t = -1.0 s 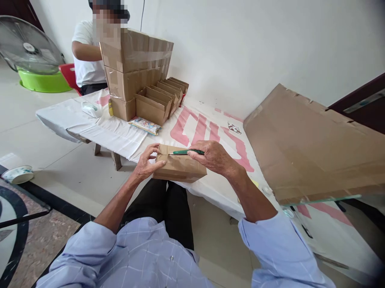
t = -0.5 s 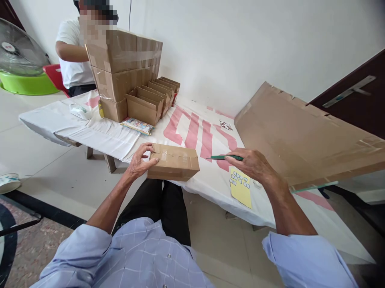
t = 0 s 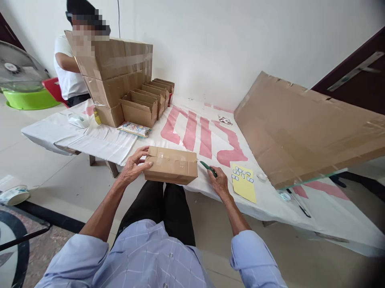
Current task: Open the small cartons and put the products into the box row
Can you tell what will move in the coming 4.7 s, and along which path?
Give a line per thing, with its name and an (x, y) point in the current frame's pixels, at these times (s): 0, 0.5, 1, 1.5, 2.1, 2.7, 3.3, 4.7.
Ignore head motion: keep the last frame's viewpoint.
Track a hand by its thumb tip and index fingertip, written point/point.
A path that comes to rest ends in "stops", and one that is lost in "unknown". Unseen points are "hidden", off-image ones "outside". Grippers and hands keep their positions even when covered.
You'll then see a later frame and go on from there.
green utility knife: (208, 168) (198, 153) (187, 158) (174, 158) (169, 155) (194, 157) (209, 167) hidden
left hand: (152, 163)/(152, 157) (156, 165)/(153, 160) (155, 164)/(153, 158) (155, 165)/(154, 156) (155, 165)/(154, 158) (153, 165)/(151, 156) (154, 167)/(151, 153) (146, 170)/(144, 169)
right hand: (209, 169)/(208, 168) (197, 161)/(195, 157) (187, 160)/(182, 155) (174, 158)/(168, 157) (169, 154)/(170, 156) (198, 157)/(196, 161) (209, 171)/(209, 168) (189, 158)/(188, 149)

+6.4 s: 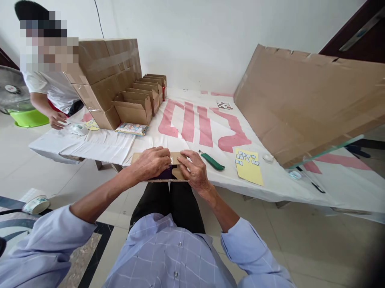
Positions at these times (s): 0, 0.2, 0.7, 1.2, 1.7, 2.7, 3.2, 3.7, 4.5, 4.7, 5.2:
small brown cardboard carton: (165, 168) (166, 168) (165, 170) (163, 171) (159, 172) (150, 174) (148, 172) (150, 172) stops
scrap of clear tape: hidden hidden hidden hidden (165, 154) (136, 156) (140, 164) (141, 164) (142, 165) (141, 166) (131, 157)
left hand: (171, 162)/(167, 167) (170, 160)/(167, 167) (168, 162)/(165, 167) (167, 162)/(167, 164) (167, 155)/(165, 157) (135, 154)/(132, 157) (139, 164)/(139, 168) (139, 163)/(141, 166) (140, 167)/(142, 171) (139, 166)/(142, 170) (131, 154)/(129, 160)

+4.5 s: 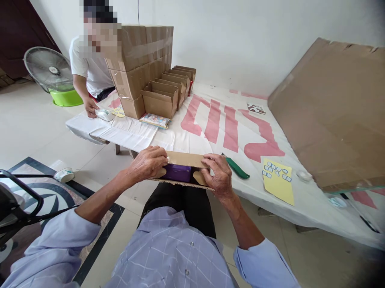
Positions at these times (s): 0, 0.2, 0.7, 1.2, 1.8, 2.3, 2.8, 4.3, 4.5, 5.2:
small brown cardboard carton: (180, 170) (180, 169) (180, 172) (182, 165) (224, 146) stops
scrap of clear tape: (167, 159) (167, 160) (159, 150) (161, 146) (199, 146) (216, 156) (228, 169) hidden hidden hidden
left hand: (166, 161)/(166, 165) (166, 160)/(167, 164) (160, 147)/(157, 152) (162, 141)/(158, 148) (201, 139)/(196, 146) (222, 152)/(213, 155) (228, 166)/(221, 167) (240, 185)/(233, 186) stops
right hand: (205, 165)/(199, 161) (204, 165)/(200, 162) (204, 167)/(198, 163) (207, 156)/(201, 154) (219, 130)/(216, 128) (217, 159)/(216, 159) (233, 170)/(229, 172) (314, 181)/(307, 182) (312, 181)/(304, 183) (306, 180)/(298, 182)

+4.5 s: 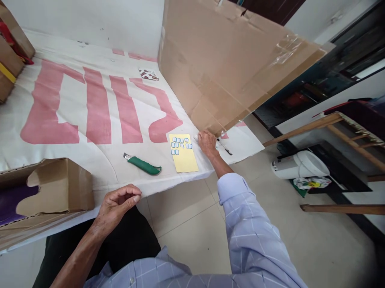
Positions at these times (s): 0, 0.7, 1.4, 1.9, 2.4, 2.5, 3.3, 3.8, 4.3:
small brown cardboard carton: (42, 200) (42, 200) (42, 200) (42, 200) (42, 200) (42, 200) (42, 200) outside outside
left hand: (141, 196)/(140, 196) (140, 196)/(140, 196) (141, 196)/(141, 196) (143, 196)/(143, 195) (135, 208)/(137, 208) (87, 232)/(93, 229) outside outside outside
right hand: (200, 135)/(197, 137) (198, 136)/(194, 139) (196, 139)/(197, 136) (197, 136)/(194, 136) (197, 136)/(196, 137) (197, 136)/(195, 133) (150, 162)/(149, 158) (47, 243)/(54, 239) (42, 218)/(59, 207)

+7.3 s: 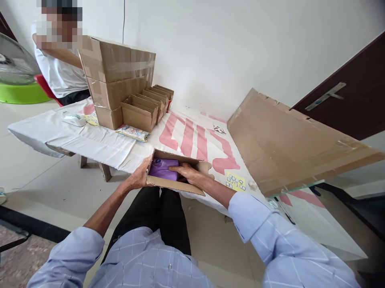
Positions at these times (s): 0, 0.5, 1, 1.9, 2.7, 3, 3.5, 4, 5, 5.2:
small brown cardboard carton: (177, 172) hidden hidden (190, 144) stops
purple tissue pack: (164, 170) (205, 146) (191, 170) (152, 163) (149, 138) (148, 139) (148, 144) (148, 149) (150, 141) (154, 128)
right hand: (169, 166)/(170, 168) (214, 147)/(209, 144) (199, 167)/(197, 164) (156, 169)/(160, 154) (159, 145)/(158, 132) (159, 146)/(159, 131) (156, 150)/(157, 137) (156, 154)/(157, 142) (156, 149)/(165, 131) (158, 137)/(167, 121)

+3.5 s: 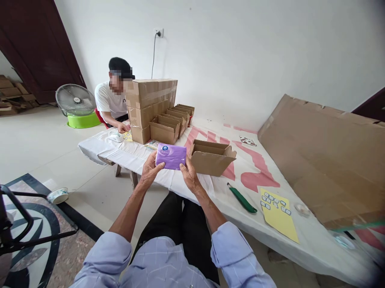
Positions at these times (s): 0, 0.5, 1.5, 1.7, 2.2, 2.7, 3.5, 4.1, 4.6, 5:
purple tissue pack: (171, 157) (171, 161) (173, 154) (176, 143) (169, 171) (167, 176) (178, 177) stops
flat colorful printed packet: (153, 146) (153, 146) (153, 146) (153, 146) (153, 146) (153, 146) (153, 146) (166, 144) (165, 141) (165, 140)
left hand: (165, 162)/(161, 150) (166, 166)/(162, 155) (167, 160)/(165, 146) (170, 151)/(167, 135) (166, 172)/(162, 160) (161, 181)/(163, 166) (167, 180)/(174, 164) (161, 154)/(166, 147) (163, 141)/(162, 140) (164, 147)/(162, 139)
right hand: (179, 162)/(179, 150) (178, 166)/(179, 155) (179, 161)/(186, 145) (180, 151)/(188, 136) (172, 176)/(178, 164) (185, 177)/(189, 163) (226, 160)/(231, 148) (226, 162)/(229, 161) (225, 160)/(229, 164) (222, 160)/(227, 163)

